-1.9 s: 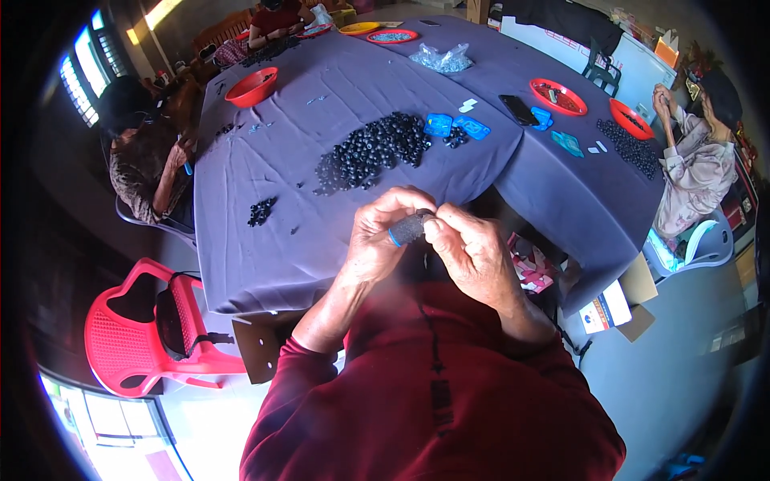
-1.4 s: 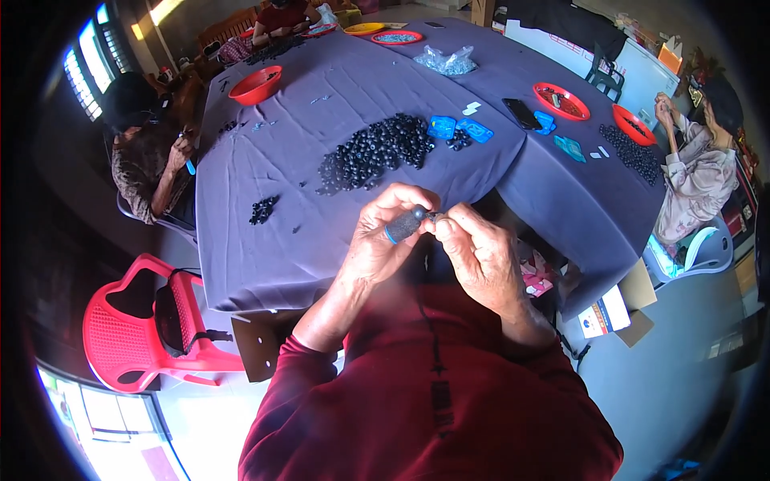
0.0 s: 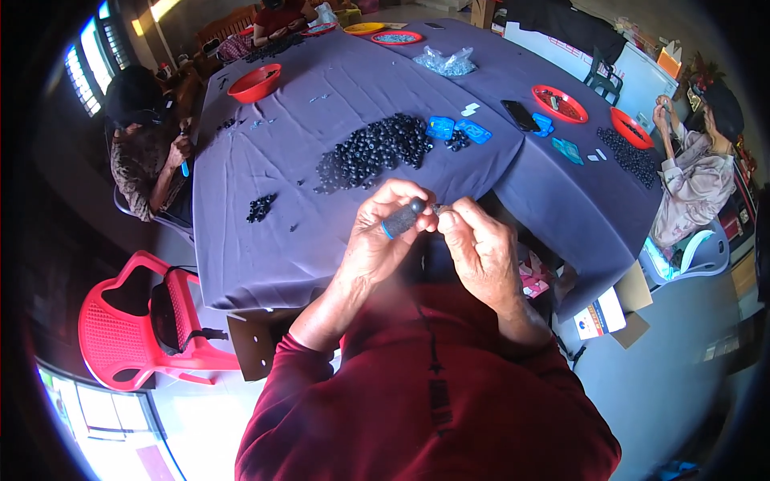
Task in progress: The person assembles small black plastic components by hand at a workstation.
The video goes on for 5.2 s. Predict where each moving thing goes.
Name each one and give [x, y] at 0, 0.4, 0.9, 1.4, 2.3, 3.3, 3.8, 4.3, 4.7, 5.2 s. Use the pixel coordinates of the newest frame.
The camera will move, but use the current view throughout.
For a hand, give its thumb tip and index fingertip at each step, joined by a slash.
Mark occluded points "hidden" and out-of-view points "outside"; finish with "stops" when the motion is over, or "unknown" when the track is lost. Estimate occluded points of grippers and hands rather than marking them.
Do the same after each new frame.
small craft knife with teal and white handle: [443, 210] [437, 214] [430, 218] [435, 210] [434, 211] [436, 211] [431, 207] [438, 207] [438, 210] [459, 207]
left hand: [402, 214]/[421, 195] [410, 220]/[423, 198] [413, 220]/[424, 203] [380, 204]/[402, 187] [405, 216]/[421, 200] [404, 217]/[423, 203] [412, 211]/[425, 198] [409, 215]/[426, 200] [413, 219]/[427, 204] [422, 226]/[429, 215]

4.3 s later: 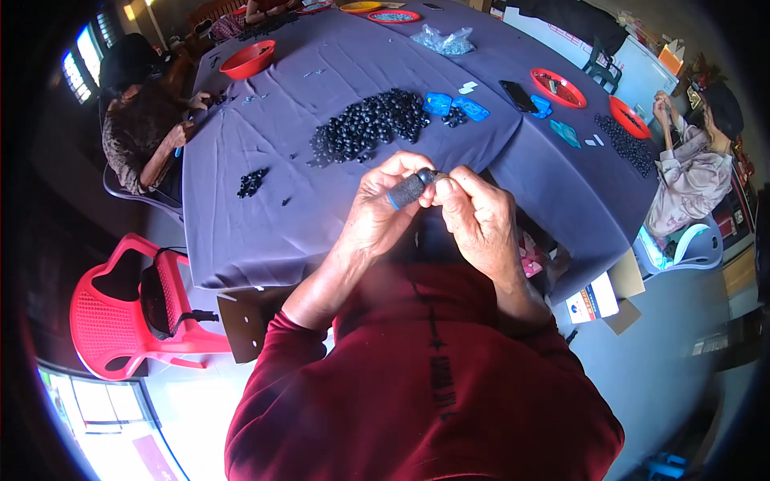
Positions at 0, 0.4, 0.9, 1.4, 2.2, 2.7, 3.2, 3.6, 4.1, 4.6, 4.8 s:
small craft knife with teal and white handle: [440, 178] [440, 181] [462, 179] [450, 176] [442, 180] [437, 179] [450, 181] [441, 182] stops
left hand: [411, 185]/[428, 170] [414, 189]/[428, 175] [424, 197]/[431, 186] [391, 175]/[409, 164] [403, 182]/[428, 166] [405, 181]/[425, 166] [404, 189]/[434, 175] [410, 185]/[429, 171] [416, 192]/[428, 176] stops
right hand: [443, 184]/[443, 200] [441, 186]/[442, 202] [446, 183]/[448, 191] [444, 183]/[442, 183] [445, 183]/[443, 198] [440, 187]/[439, 195] [452, 186]/[445, 202] stops

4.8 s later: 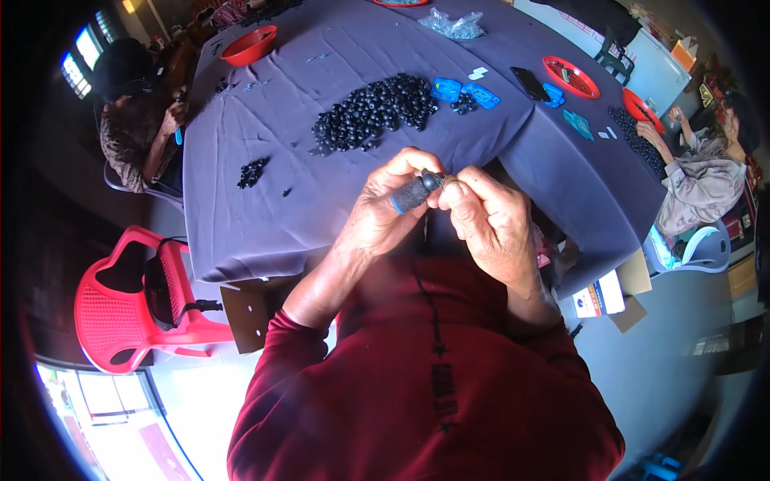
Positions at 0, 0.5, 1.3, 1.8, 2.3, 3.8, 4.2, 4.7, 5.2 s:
small craft knife with teal and white handle: [449, 180] [443, 179] [468, 208] [435, 185] [434, 171] [445, 178] [463, 172] [448, 181] [450, 179]
small round black plastic piece: hidden hidden hidden hidden hidden [412, 169] [423, 171] [428, 178] [433, 182]
left hand: [420, 188]/[437, 171] [422, 185]/[438, 170] [415, 181]/[442, 181] [262, 152]/[256, 154] [269, 160]/[266, 151] [401, 175]/[414, 154] [418, 188]/[425, 162] [422, 192]/[433, 166] [426, 192]/[438, 173]
right hand: [450, 188]/[449, 201] [448, 186]/[447, 204] [438, 195]/[439, 178] [427, 161]/[415, 178] [432, 158]/[421, 182] [453, 183]/[443, 203] [467, 178]/[459, 197] [450, 185]/[455, 199] [451, 188]/[448, 203]

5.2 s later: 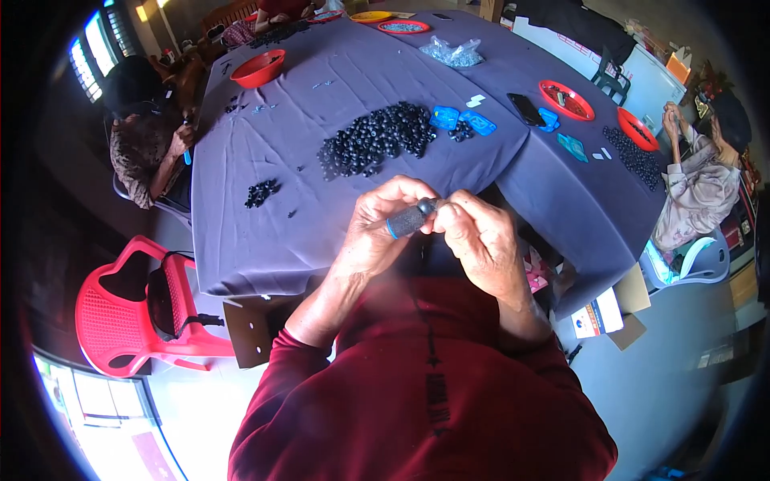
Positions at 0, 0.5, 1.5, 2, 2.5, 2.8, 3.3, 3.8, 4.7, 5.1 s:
small round black plastic piece: [426, 206] [423, 200] [420, 203] [417, 196] [370, 162] [390, 178] [412, 191] [411, 196] [412, 205] [416, 204]
left hand: [419, 215]/[431, 198] [416, 211]/[427, 192] [416, 211]/[427, 194] [407, 204]/[419, 192] [340, 166]/[372, 153] [373, 189]/[399, 169] [396, 199]/[420, 184] [398, 205]/[420, 190] [399, 213]/[422, 197] [405, 212]/[427, 197]
right hand: [442, 212]/[441, 225] [436, 211]/[438, 220] [446, 206]/[442, 220] [443, 205]/[437, 219] [443, 196]/[437, 213] [439, 204]/[433, 219] [439, 205]/[434, 219] [434, 209]/[431, 221] [448, 212]/[445, 225] [438, 221]/[440, 228]

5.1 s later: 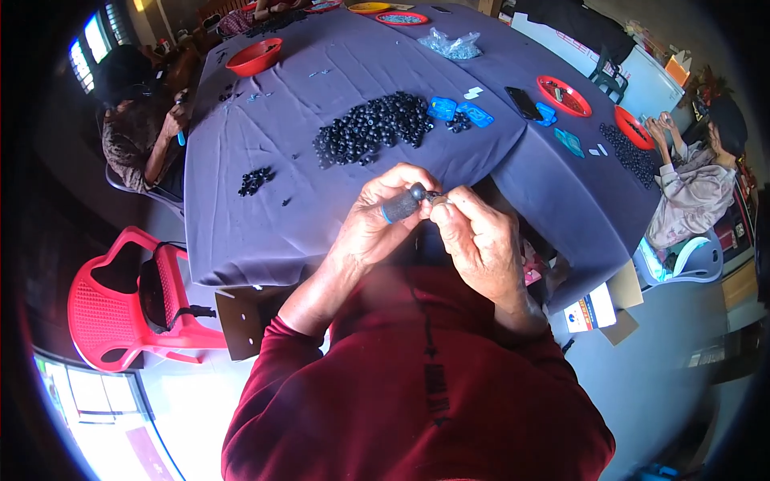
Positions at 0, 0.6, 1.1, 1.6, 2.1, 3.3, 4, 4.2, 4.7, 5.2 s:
small craft knife with teal and white handle: [438, 201] [418, 200] [422, 192] [418, 194] [437, 176] [445, 193] [442, 192] [442, 193] [440, 194] [457, 185]
small round black plastic piece: [417, 191] [250, 163] hidden hidden hidden hidden hidden hidden hidden hidden
small round black plastic piece: hidden hidden hidden hidden [317, 126] [406, 179] [422, 189] [424, 190] [426, 194] [406, 178]
left hand: [407, 199]/[428, 184] [253, 161]/[248, 161] [279, 154]/[284, 144] [317, 139]/[321, 132] [313, 130]/[316, 119] [395, 186]/[415, 163] [422, 203]/[429, 179] [421, 202]/[428, 181] [425, 203]/[434, 187] [402, 185]/[415, 170]
right hand: [439, 209]/[441, 217] [422, 205]/[425, 220] [424, 198]/[425, 214] [421, 198]/[423, 214] [436, 183]/[432, 200] [448, 198]/[442, 215] [443, 197]/[442, 210] [444, 199]/[445, 213] [441, 198]/[445, 212] [463, 189]/[454, 210]

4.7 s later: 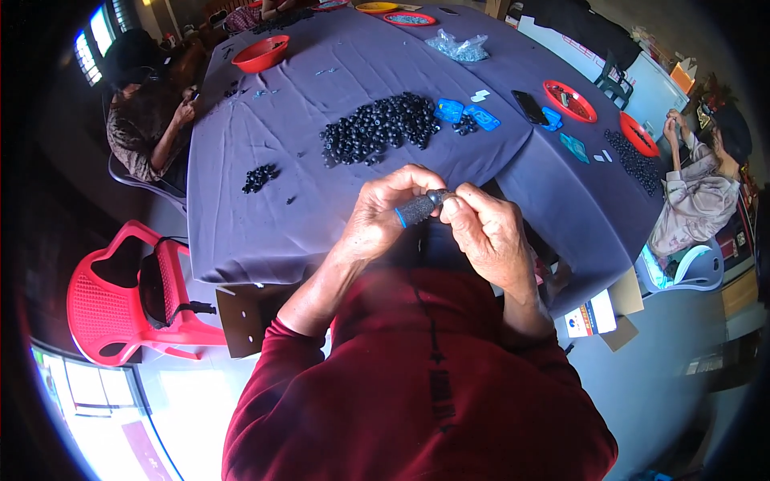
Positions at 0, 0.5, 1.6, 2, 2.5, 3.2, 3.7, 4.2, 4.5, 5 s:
small craft knife with teal and white handle: [448, 197] [466, 189] [447, 198] [452, 194] [449, 196] [435, 205] [450, 196] [445, 196] [451, 198] [440, 202]
small round black plastic piece: [434, 197] [415, 180] [405, 176] [411, 176] [427, 191] [432, 190] stops
left hand: [433, 206]/[442, 190] [411, 187]/[424, 173] [382, 180]/[408, 158] [386, 186]/[420, 168] [417, 202]/[434, 184] [429, 202]/[438, 184] [425, 201]/[438, 178] [419, 194]/[437, 180] [410, 198]/[439, 183] [432, 205]/[440, 188]
right hand: [449, 201]/[452, 216] [471, 193]/[461, 214] [450, 205]/[447, 218] [452, 200]/[448, 215] [451, 203]/[446, 215] [439, 210]/[438, 218] [453, 200]/[447, 209] [450, 204]/[445, 212] [454, 202]/[448, 213] [444, 209]/[443, 214]

